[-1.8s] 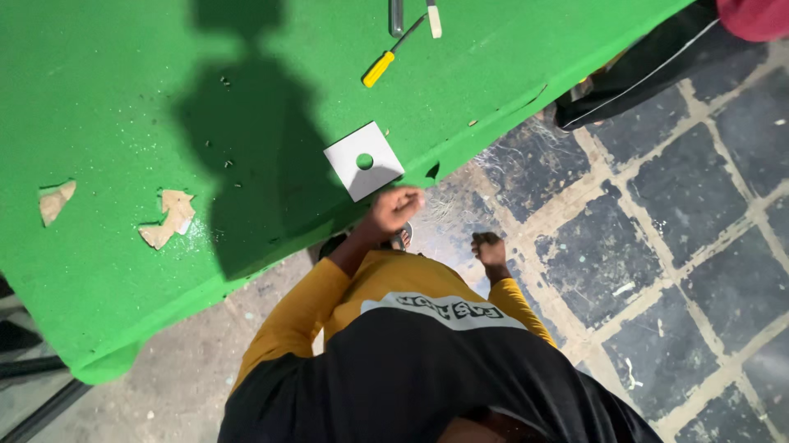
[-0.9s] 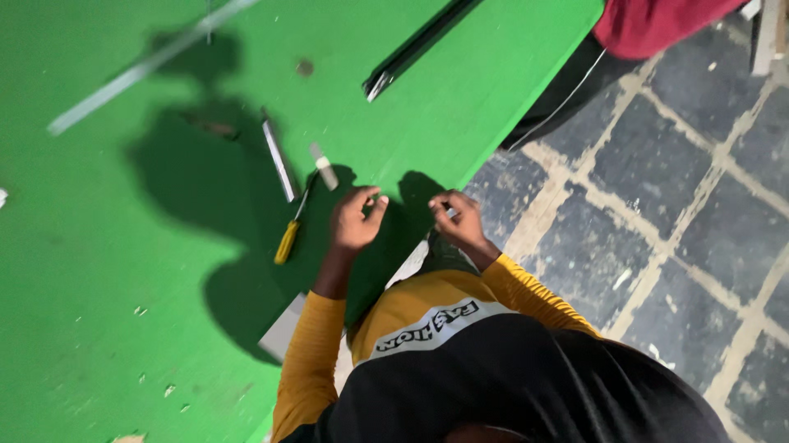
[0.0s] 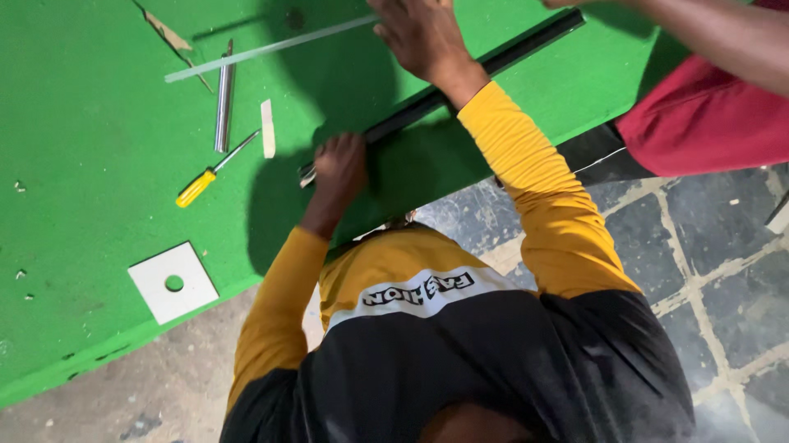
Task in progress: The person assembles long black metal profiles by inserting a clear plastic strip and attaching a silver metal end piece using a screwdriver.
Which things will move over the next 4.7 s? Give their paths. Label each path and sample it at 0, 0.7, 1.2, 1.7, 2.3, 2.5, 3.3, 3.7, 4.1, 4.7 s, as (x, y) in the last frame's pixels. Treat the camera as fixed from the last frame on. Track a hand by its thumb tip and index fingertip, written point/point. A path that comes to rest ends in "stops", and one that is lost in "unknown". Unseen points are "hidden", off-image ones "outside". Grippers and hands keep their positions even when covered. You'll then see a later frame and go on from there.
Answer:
long black metal profile: (441, 96) (374, 169) (288, 192) (253, 187) (262, 182) (263, 182) (265, 189) (259, 189) (254, 197) (219, 218)
clear plastic strip: (228, 23) (430, 111) (394, 128) (395, 94) (454, 103) (457, 103) (443, 110) (401, 120) (388, 129) (389, 132)
left hand: (357, 153)/(358, 143) (363, 204)/(355, 177) (294, 209)/(291, 199) (254, 211)/(253, 203) (250, 219)/(251, 204) (251, 219)/(251, 204) (254, 226)/(250, 209) (253, 225)/(249, 210) (299, 216)/(279, 200) (309, 207)/(291, 197)

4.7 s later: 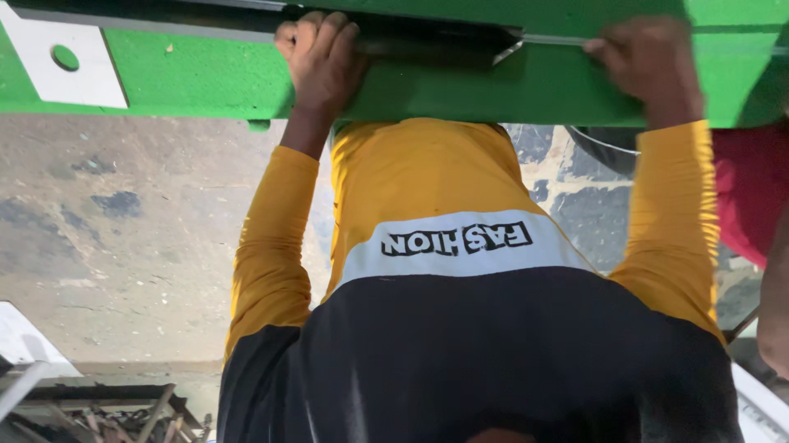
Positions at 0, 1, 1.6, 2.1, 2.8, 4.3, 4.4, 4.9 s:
long black metal profile: (261, 21) (267, 42) (260, 53) (240, 55) (232, 65) (292, 74) (290, 71) (281, 65)
clear plastic strip: (577, 42) (553, 57) (545, 71) (607, 62) (624, 66) (575, 76) (570, 81) (565, 71)
left hand: (364, 50)/(352, 24) (360, 63)/(336, 38) (353, 87)/(327, 63) (350, 89)/(319, 65) (352, 94)/(319, 71) (384, 105)/(357, 79) (384, 104)/(359, 79) (388, 96)/(362, 73)
right hand: (603, 53)/(608, 53) (573, 58)/(586, 55) (562, 76)/(564, 77) (638, 72)/(639, 73) (656, 75)/(654, 75) (580, 78)/(593, 87) (576, 82)/(588, 86) (572, 75)/(581, 73)

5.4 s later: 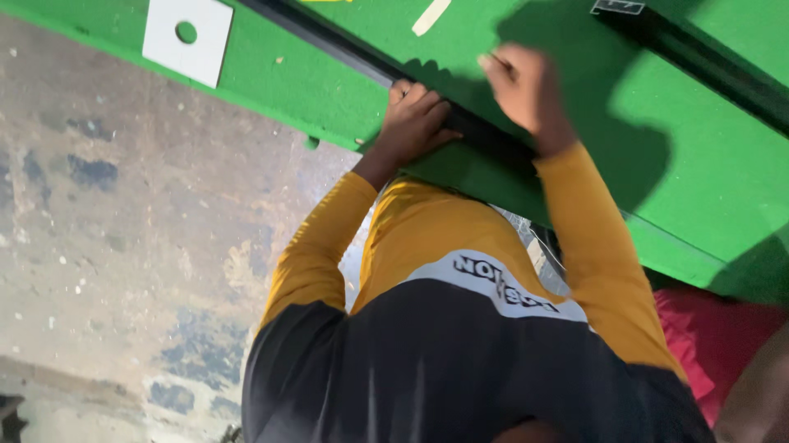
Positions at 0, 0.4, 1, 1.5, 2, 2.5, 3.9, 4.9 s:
long black metal profile: (370, 64) (408, 101) (430, 79) (437, 71) (441, 69) (431, 58) (618, 98) (480, 54)
white-handled blade knife: (432, 15) (467, 28) (588, 206) (570, 174) (572, 168) (604, 165) (679, 138) (679, 138)
left hand: (456, 137)/(445, 112) (473, 155)/(462, 130) (543, 161)/(565, 138) (544, 143)/(559, 129) (541, 147)/(561, 132) (543, 144)/(557, 133) (658, 192)/(672, 169) (570, 134)/(582, 116)
right hand: (484, 64)/(499, 74) (458, 52)/(473, 45) (582, 205)/(582, 202) (559, 185)/(570, 178) (563, 184)/(571, 171) (597, 171)/(608, 165) (698, 238)/(705, 230) (665, 163)/(670, 160)

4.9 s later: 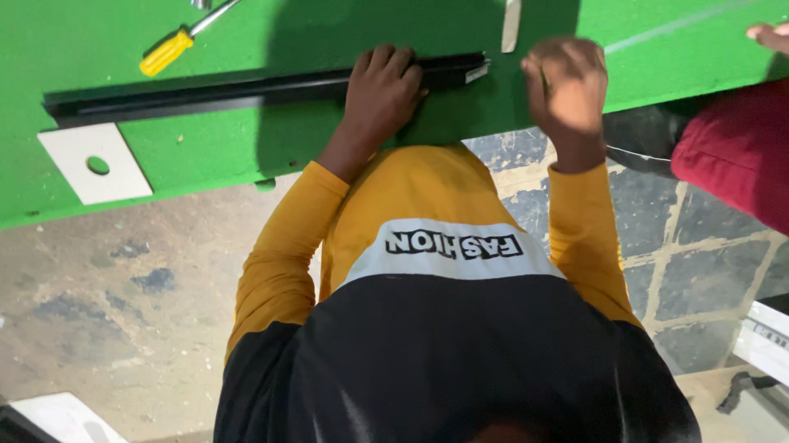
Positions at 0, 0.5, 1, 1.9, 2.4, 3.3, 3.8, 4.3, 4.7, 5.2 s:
long black metal profile: (271, 90) (246, 92) (287, 94) (282, 77) (271, 75) (277, 69) (274, 88) (244, 99) (255, 90) (259, 30)
white-handled blade knife: (510, 22) (510, 22) (510, 22) (510, 22) (510, 22) (510, 22) (510, 22) (510, 22) (510, 22) (590, 27)
yellow-handled screwdriver: (189, 33) hidden hidden (504, 82) (482, 59) (493, 77) (630, 43) outside stops
left hand: (423, 92)/(416, 72) (390, 100)/(368, 70) (398, 104)/(382, 76) (378, 89)/(371, 64) (375, 86)/(372, 67) (374, 86)/(379, 71) (366, 97)/(369, 79) (362, 91)/(356, 70) (365, 92)/(352, 69) (370, 59)/(339, 19)
right hand: (525, 71)/(529, 65) (379, 33)/(383, 27) unknown

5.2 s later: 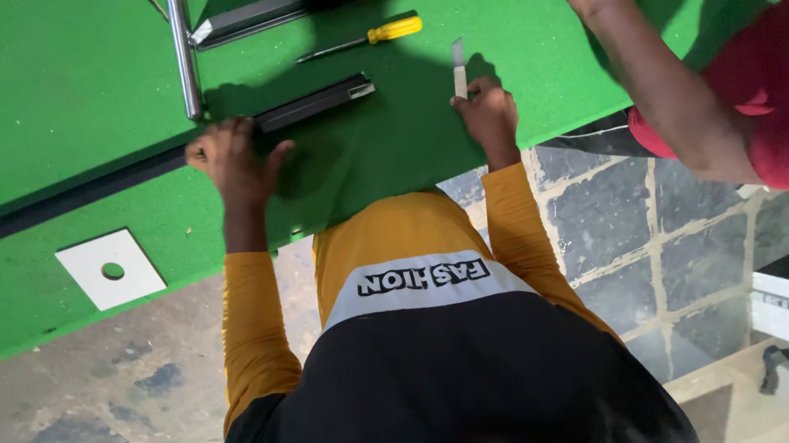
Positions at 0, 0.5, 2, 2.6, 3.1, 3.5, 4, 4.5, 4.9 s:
long black metal profile: (179, 154) (154, 160) stops
white-handled blade knife: (460, 71) (450, 67) (458, 65) (456, 63) (458, 66) (458, 64) (455, 62) (451, 57) (437, 62)
left hand: (289, 144)/(250, 121) (335, 132)/(308, 109) (326, 128)/(305, 103) (324, 127)/(304, 103) (329, 127)/(309, 100) (330, 126)/(309, 100) (329, 127)/(307, 102) stops
right hand: (453, 103)/(471, 92) (441, 99)/(454, 87) (438, 98)/(450, 89) (438, 97)/(451, 86) (441, 98)/(454, 88) (442, 97)/(456, 86) (442, 94)/(455, 83) stops

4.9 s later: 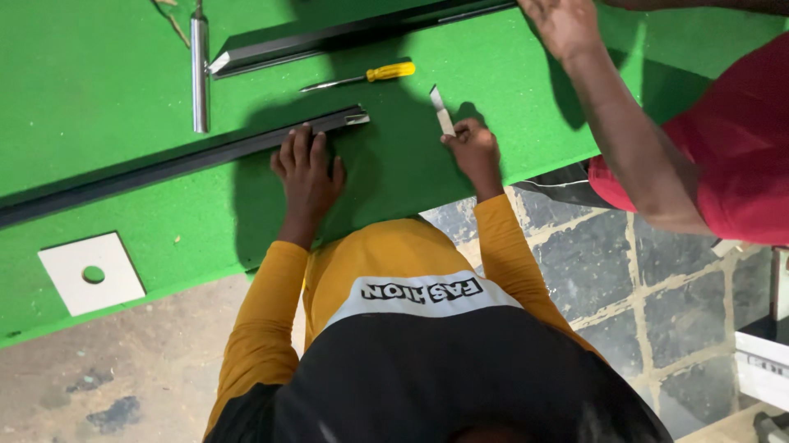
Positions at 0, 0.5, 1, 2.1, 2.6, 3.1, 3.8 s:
white-handled blade knife: (441, 112) (442, 110) (445, 109) (440, 109) (445, 106) (501, 81) (454, 110)
right hand: (443, 140)/(456, 130) (444, 137)/(457, 130) (446, 138)/(459, 129) (444, 134)/(456, 127) (448, 132)/(460, 126) (480, 102)/(491, 104) (458, 130)/(472, 133)

